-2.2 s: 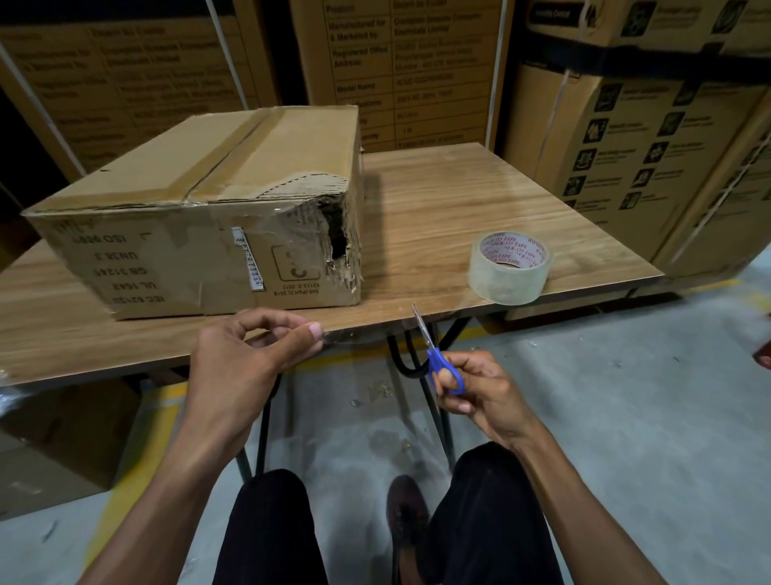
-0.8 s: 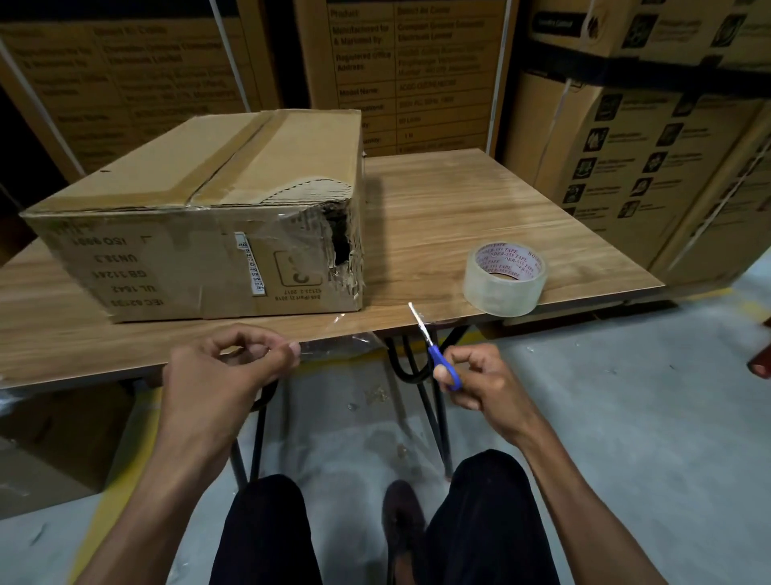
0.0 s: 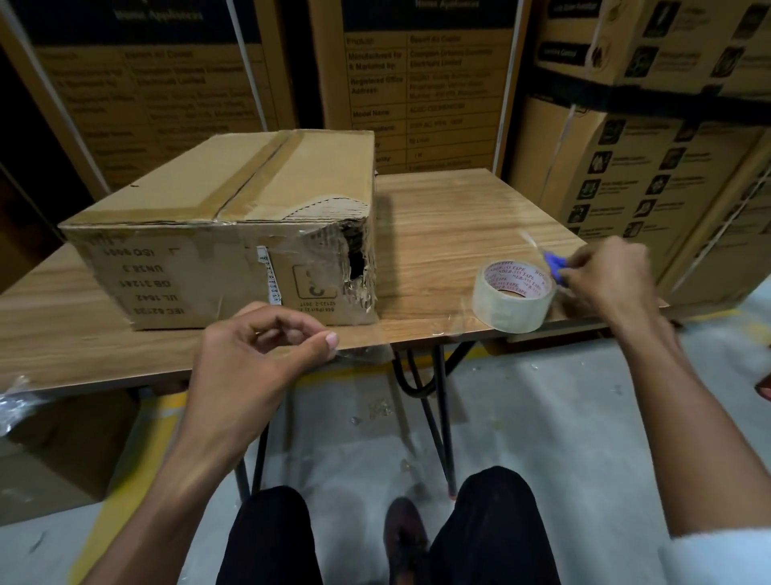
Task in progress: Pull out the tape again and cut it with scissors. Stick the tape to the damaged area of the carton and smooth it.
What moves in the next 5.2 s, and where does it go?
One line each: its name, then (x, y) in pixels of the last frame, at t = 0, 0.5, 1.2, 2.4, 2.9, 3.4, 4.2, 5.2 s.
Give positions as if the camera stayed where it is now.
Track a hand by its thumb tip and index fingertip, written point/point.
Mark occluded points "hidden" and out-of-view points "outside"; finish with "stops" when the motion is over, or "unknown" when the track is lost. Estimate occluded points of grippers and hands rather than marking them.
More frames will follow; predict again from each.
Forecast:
strip of clear tape: (364, 346) (372, 304) (354, 279) (338, 268) (335, 267) (362, 276) (364, 280) (353, 282)
left hand: (335, 340)/(327, 333) (350, 307)/(341, 300) (312, 282)/(311, 271) (290, 268)/(266, 246) (285, 265)/(243, 250) (359, 272)/(323, 212) (359, 284)/(319, 213) (366, 284)/(315, 218)
right hand: (559, 275)/(562, 270) (433, 263)/(413, 230) (400, 267)/(394, 266) (388, 255)/(389, 256) (384, 254)/(385, 253) (394, 264)/(389, 254) (389, 251)/(383, 245) (372, 274)/(380, 267)

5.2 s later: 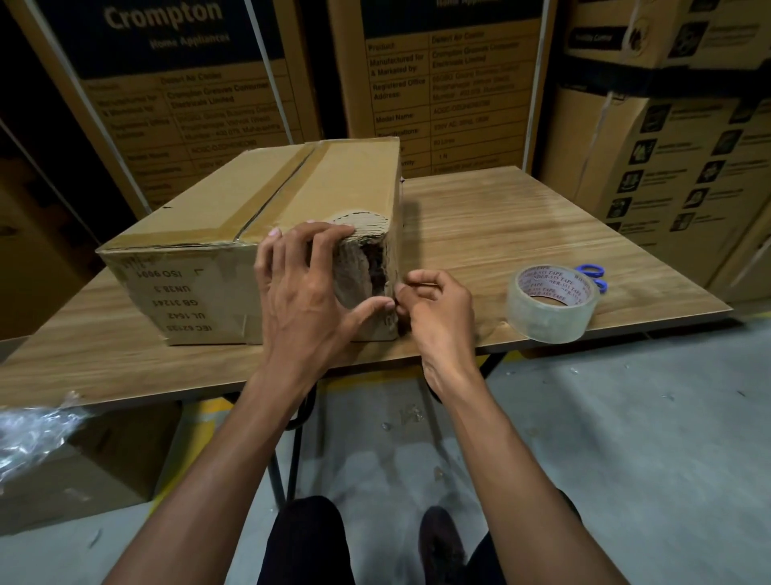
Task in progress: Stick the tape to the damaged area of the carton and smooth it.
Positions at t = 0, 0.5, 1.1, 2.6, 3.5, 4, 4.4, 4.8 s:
strip of clear tape: (379, 293) (353, 296) (331, 316) (324, 315) (333, 318) (333, 311) (333, 309) (340, 318)
cardboard carton with a torn corner: (275, 238) (268, 236) (271, 241) (263, 243) (264, 244) (263, 245) stops
left hand: (392, 296)/(339, 230) (370, 293)/(311, 239) (321, 266)/(318, 244) (320, 259)/(323, 238) (324, 260)/(324, 236) (343, 316)/(319, 242) (337, 301)/(275, 239) (359, 320)/(294, 271)
right hand: (399, 284)/(407, 276) (401, 296)/(391, 278) (311, 332)/(365, 273) (311, 347)/(366, 242) (322, 379)/(371, 279) (335, 391)/(370, 288) (342, 252)/(327, 227) (346, 261)/(330, 240)

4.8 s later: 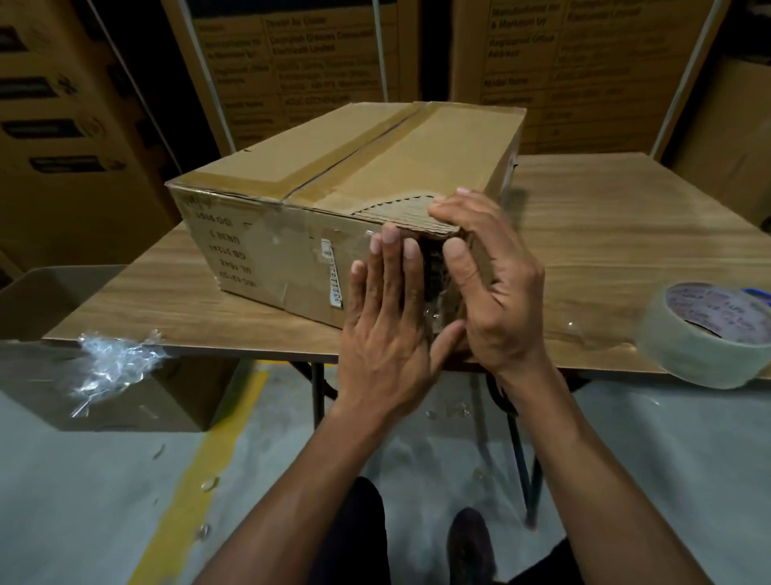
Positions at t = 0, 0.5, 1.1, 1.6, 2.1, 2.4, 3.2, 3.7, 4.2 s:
left hand: (459, 312)/(399, 242) (455, 325)/(392, 248) (424, 303)/(353, 221) (396, 270)/(370, 202) (379, 274)/(362, 208) (400, 270)/(371, 205) (413, 285)/(377, 210) (403, 224)/(381, 225) (392, 233)/(390, 209)
right hand: (458, 239)/(441, 212) (454, 236)/(437, 208) (455, 237)/(439, 215) (449, 243)/(438, 213) (436, 276)/(438, 208) (450, 276)/(438, 208) (447, 274)/(435, 210) (446, 213)/(442, 206) (475, 243)/(451, 194)

